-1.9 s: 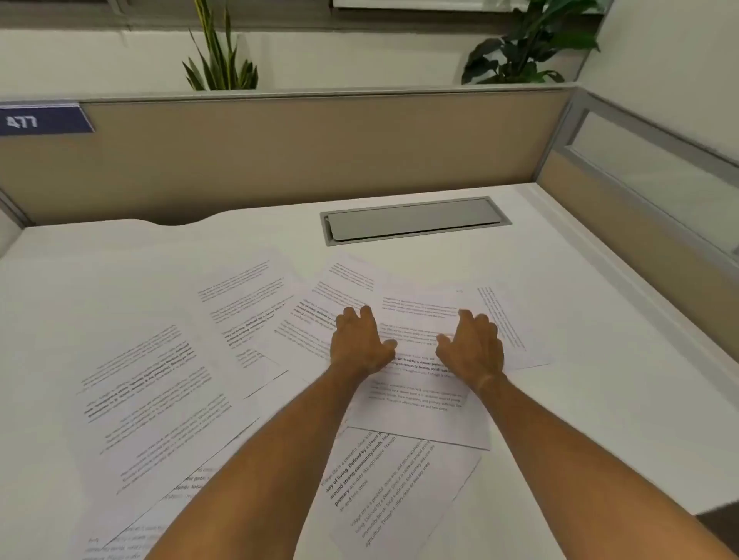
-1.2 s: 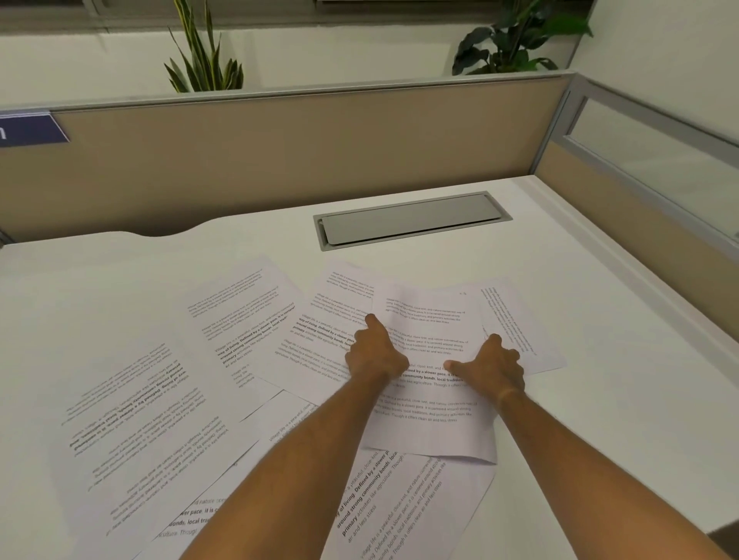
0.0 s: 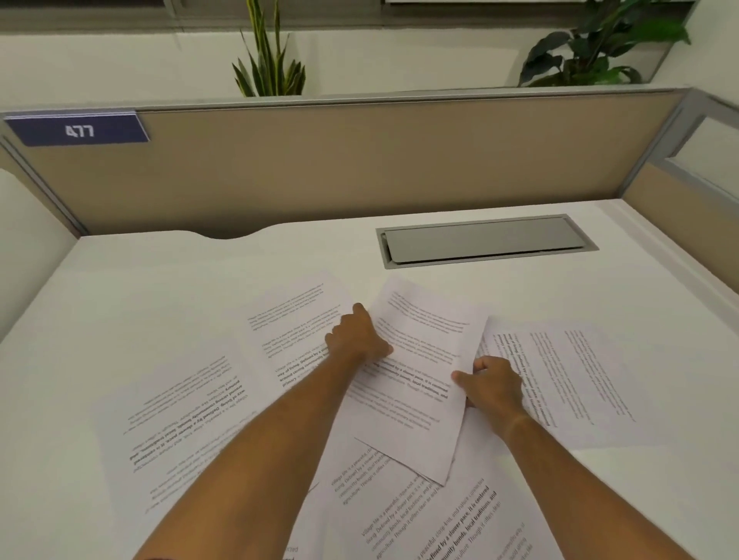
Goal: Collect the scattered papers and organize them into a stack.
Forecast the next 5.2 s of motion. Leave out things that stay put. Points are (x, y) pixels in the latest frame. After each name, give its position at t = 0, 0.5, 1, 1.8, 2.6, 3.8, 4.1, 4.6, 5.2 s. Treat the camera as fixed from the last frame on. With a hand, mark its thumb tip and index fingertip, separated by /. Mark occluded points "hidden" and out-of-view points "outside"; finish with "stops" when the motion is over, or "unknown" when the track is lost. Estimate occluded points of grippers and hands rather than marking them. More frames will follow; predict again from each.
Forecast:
printed paper sheet (top of stack): (413, 372) (347, 362) (336, 363) (311, 255) (318, 281) (395, 328) (391, 330) (391, 323) (412, 327)
printed paper sheet: (300, 335) (300, 335) (259, 315) hidden hidden hidden hidden hidden hidden
printed paper sheet: (185, 433) (185, 433) (185, 433) (185, 433) (185, 433) (221, 479) (196, 458) outside outside
left hand: (391, 350)/(362, 320) (304, 342)/(283, 342) (298, 355)/(269, 347) (259, 271)/(234, 245) (248, 285)/(247, 287) (266, 436)/(280, 413) (221, 386)/(219, 380) (151, 500)/(130, 511) (212, 528)/(143, 509)
right hand: (454, 376)/(466, 385) (387, 338)/(391, 331) (358, 350)/(384, 326) (364, 246)/(365, 231) (373, 289)/(371, 281) (446, 345)/(442, 340) (443, 347)/(442, 341) (440, 341)/(442, 338) (461, 343)/(460, 340)

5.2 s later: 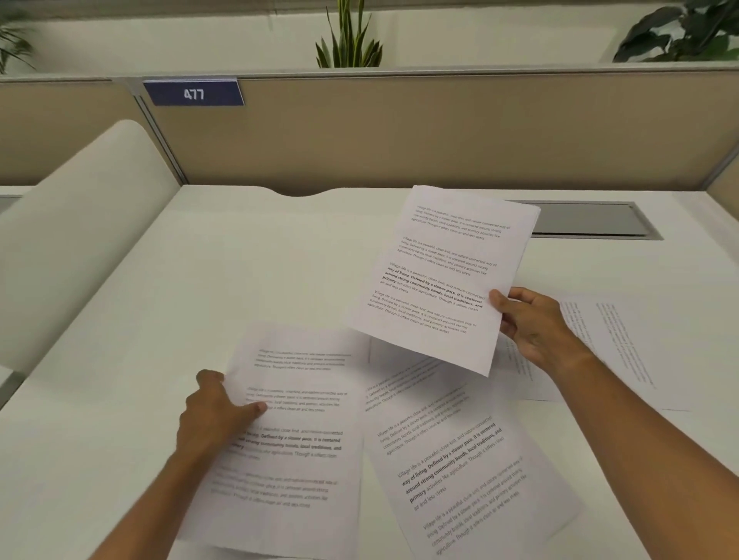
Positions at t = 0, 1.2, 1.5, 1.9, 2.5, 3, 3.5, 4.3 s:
printed paper sheet (top of stack): (446, 277) (507, 231) (507, 247) (514, 251) (508, 253) (594, 193) (651, 213) (536, 272)
printed paper sheet: (286, 436) (452, 476) (509, 464) (455, 448) (461, 450) (523, 368) (549, 346) (469, 368)
printed paper sheet: (462, 453) (462, 453) (462, 453) (515, 502) (527, 514) (516, 441) hidden hidden
left hand: (263, 407)/(216, 383) (369, 457)/(362, 435) (451, 443)/(374, 405) (391, 447)/(331, 400) (418, 446)/(344, 399) (431, 354)/(437, 310) (542, 321)/(547, 284) (449, 329)/(427, 304)
right hand: (489, 296)/(489, 294) (550, 265)/(547, 258) (550, 276)/(546, 271) (556, 279)/(554, 274) (550, 279)/(551, 275) (642, 239)/(635, 233) (699, 265)/(693, 260) (591, 304)/(585, 301)

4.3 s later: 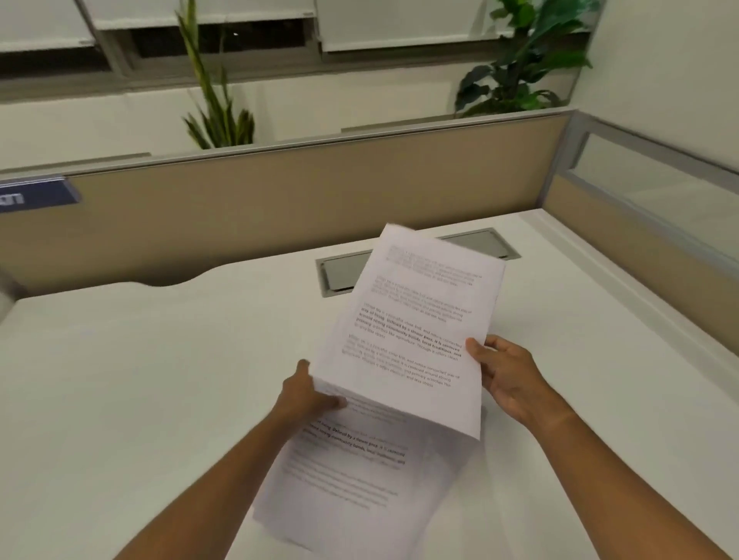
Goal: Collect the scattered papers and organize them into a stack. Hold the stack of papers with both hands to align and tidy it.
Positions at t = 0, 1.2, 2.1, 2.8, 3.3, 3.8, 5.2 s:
printed paper sheet (top of stack): (413, 323) (305, 498) (272, 402) (272, 369) (287, 363) (290, 364) (253, 355)
left hand: (347, 404)/(324, 378) (244, 467)/(229, 447) (200, 383)/(181, 360) (171, 371)/(177, 365) (186, 373)/(197, 357) (196, 364)/(208, 347) (169, 362)/(167, 360)
right hand: (466, 344)/(461, 341) (330, 442)/(335, 427) (310, 359)/(321, 323) (349, 336)/(348, 323) (357, 338)/(351, 326) (346, 331)/(341, 311) (370, 330)/(365, 325)

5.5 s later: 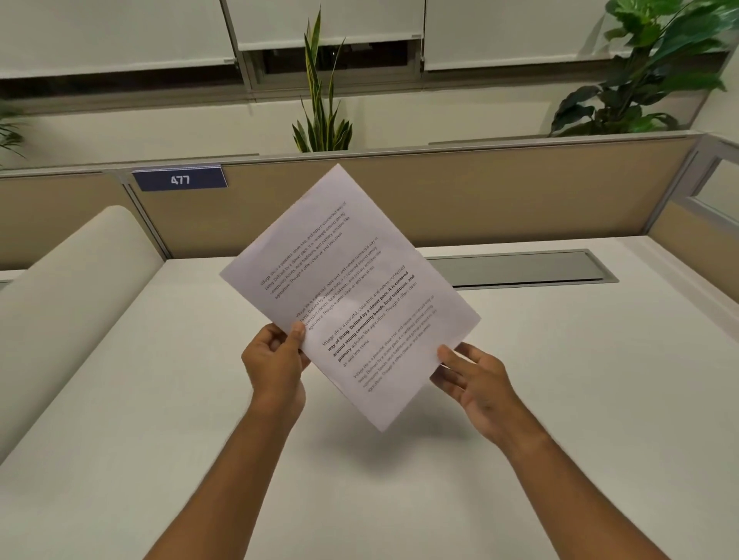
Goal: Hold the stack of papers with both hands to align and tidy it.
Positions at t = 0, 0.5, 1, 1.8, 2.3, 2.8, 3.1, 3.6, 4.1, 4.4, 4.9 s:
printed paper sheet (top of stack): (350, 300) (375, 326) (384, 337) (358, 336) (387, 329) (382, 311) (394, 321) (367, 324) (356, 313) (376, 335) (383, 351)
left hand: (301, 327)/(300, 325) (266, 335)/(266, 326) (289, 342)/(291, 344) (291, 357)/(293, 353) (315, 390)/(316, 375) (320, 316)/(326, 316) (326, 316)/(328, 310) (312, 322)/(307, 316) (316, 347)/(306, 334) (273, 324)/(271, 317) (301, 357)/(302, 345)
right hand: (438, 349)/(435, 341) (465, 337)/(462, 329) (473, 335)/(472, 329) (465, 337)/(474, 337) (440, 330)/(435, 325) (439, 314)/(437, 310) (441, 314)/(443, 300) (461, 317)/(466, 311) (434, 343)/(428, 334) (462, 336)/(457, 327) (462, 352)/(458, 340)

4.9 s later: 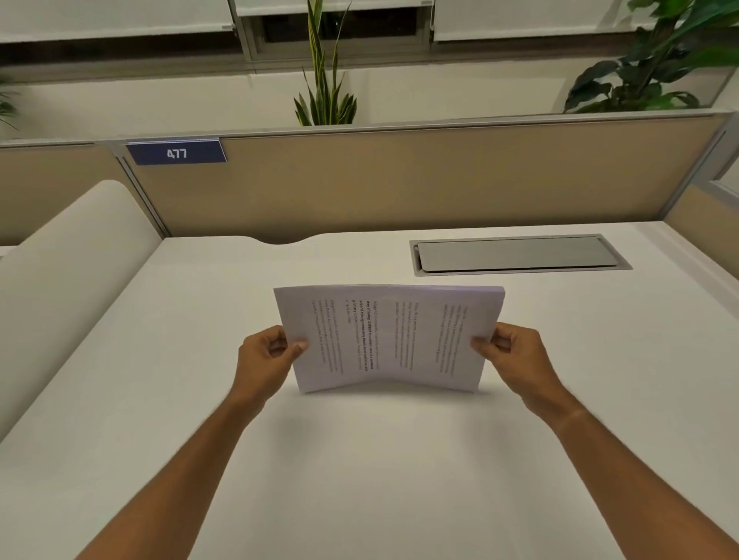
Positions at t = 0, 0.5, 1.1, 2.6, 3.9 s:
printed paper sheet (top of stack): (389, 337) (361, 321) (394, 325) (396, 316) (394, 317)
left hand: (304, 341)/(305, 330) (297, 353)/(299, 349) (306, 376)/(302, 361) (332, 269)/(301, 216) (325, 336)/(333, 315)
right hand: (471, 339)/(468, 327) (461, 344)/(461, 351) (449, 319)/(445, 309) (463, 259)/(481, 207) (455, 337)/(452, 329)

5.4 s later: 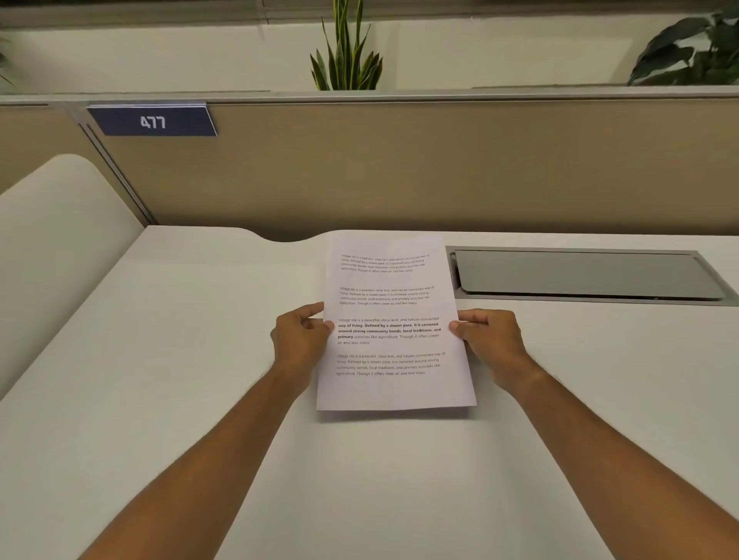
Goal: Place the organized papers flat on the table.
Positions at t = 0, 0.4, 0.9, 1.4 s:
printed paper sheet (top of stack): (390, 316) (393, 304) (390, 299) (391, 297)
left hand: (327, 321)/(320, 305) (334, 305)/(328, 292) (334, 297)/(331, 288) (334, 299)/(335, 289)
right hand: (451, 325)/(451, 319) (447, 311)/(448, 306) (443, 301)/(448, 304) (445, 297)/(451, 304)

